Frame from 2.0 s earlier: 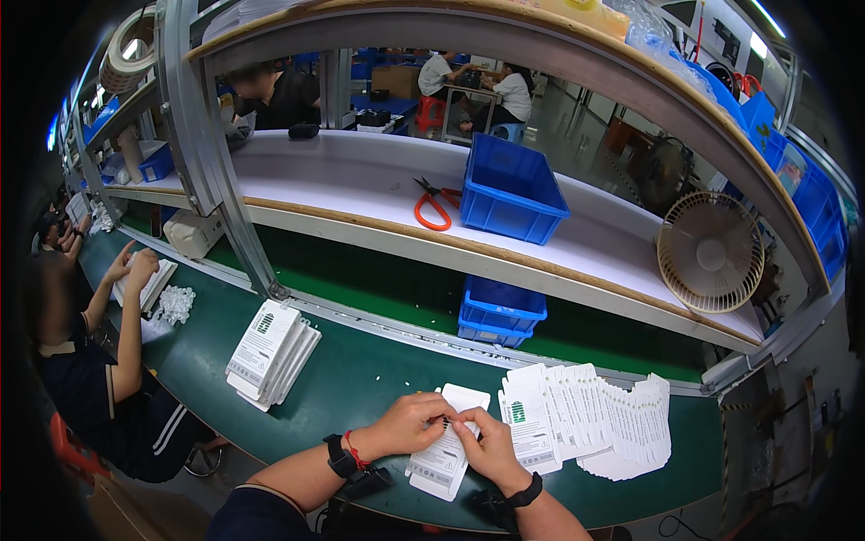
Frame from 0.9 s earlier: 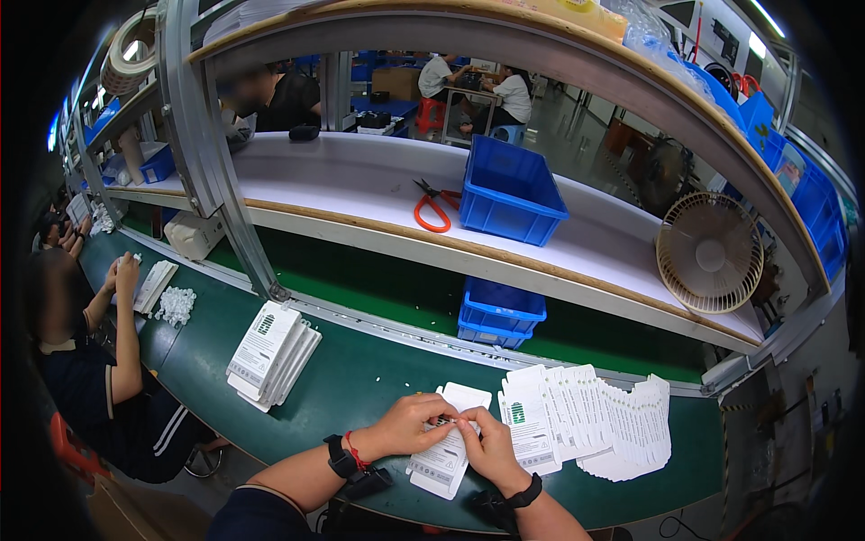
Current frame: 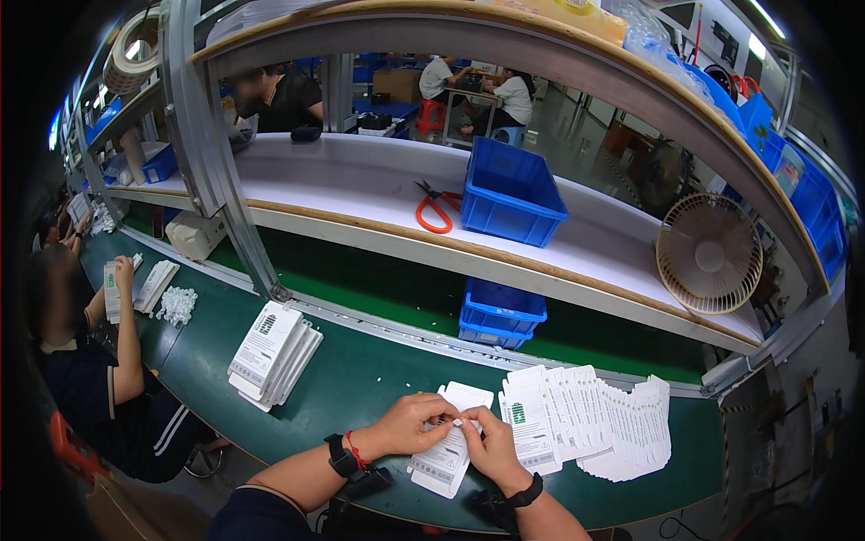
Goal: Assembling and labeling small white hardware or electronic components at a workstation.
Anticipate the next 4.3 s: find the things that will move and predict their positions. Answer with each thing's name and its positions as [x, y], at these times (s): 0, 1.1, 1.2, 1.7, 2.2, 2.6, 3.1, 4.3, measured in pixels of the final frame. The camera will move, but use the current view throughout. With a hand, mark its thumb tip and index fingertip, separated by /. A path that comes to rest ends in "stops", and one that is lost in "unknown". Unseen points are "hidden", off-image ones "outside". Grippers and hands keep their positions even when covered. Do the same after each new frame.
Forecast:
left hand: [450, 427]/[457, 418] [452, 427]/[455, 419] [452, 425]/[456, 418] [434, 390]/[432, 387] [262, 348]/[265, 353] [453, 393]/[450, 391] [472, 422]/[467, 415] [457, 431]/[451, 425]
right hand: [461, 424]/[463, 420] [460, 424]/[462, 421] [461, 423]/[462, 419] [463, 412]/[467, 409] [450, 405]/[454, 404] [468, 405]/[469, 403] [469, 414]/[472, 414] [455, 427]/[459, 422]

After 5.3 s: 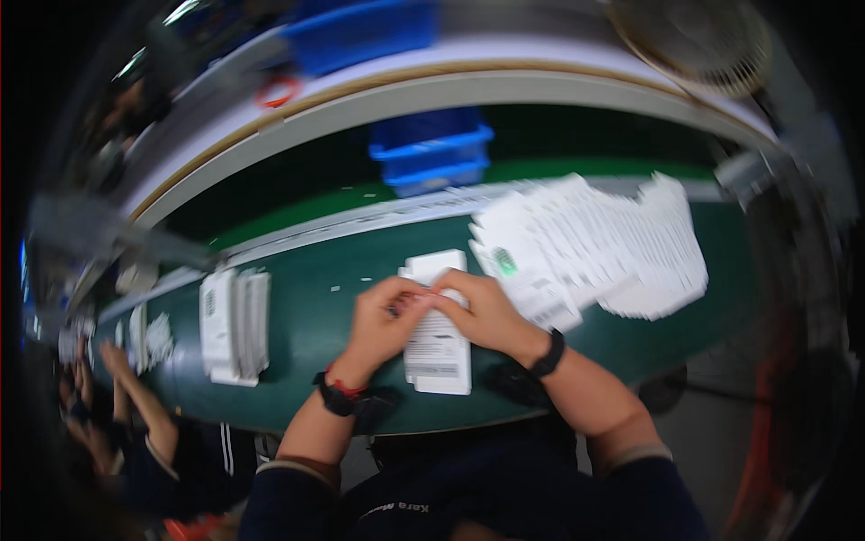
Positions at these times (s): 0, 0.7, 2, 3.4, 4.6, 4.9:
small white plastic piece: [431, 295] [456, 283] [457, 295] [458, 293] [461, 273] [460, 279]
left hand: [429, 301]/[426, 295] [456, 296]/[452, 288] [455, 306]/[452, 299] [459, 303]/[451, 295] [463, 285]/[456, 278] [465, 290]/[458, 283]
right hand: [434, 301]/[434, 294] [464, 285]/[469, 286] [465, 298]/[466, 293] [469, 291]/[467, 291] [470, 279]/[471, 279] [472, 285]/[468, 282]

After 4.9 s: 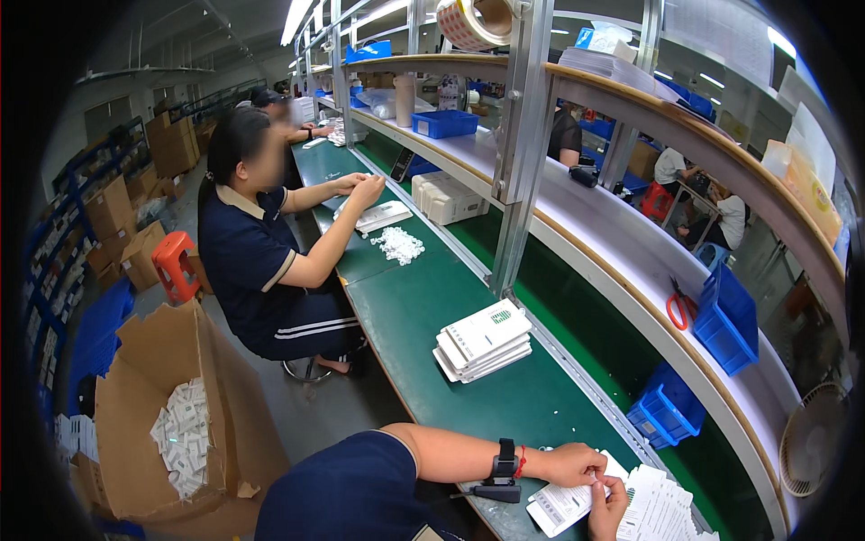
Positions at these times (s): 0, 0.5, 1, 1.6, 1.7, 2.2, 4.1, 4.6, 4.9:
left hand: [593, 484]/[594, 477] [590, 485]/[594, 477] [583, 487]/[590, 481] [573, 479]/[576, 475] [573, 477]/[577, 471] [574, 474]/[577, 470] [579, 487]/[583, 484] [595, 479]/[608, 472] outside/[737, 538]
right hand: [598, 485]/[596, 482] [597, 487]/[596, 483] [592, 492]/[594, 484] [714, 516]/[729, 512] [743, 536]/[761, 532] unknown

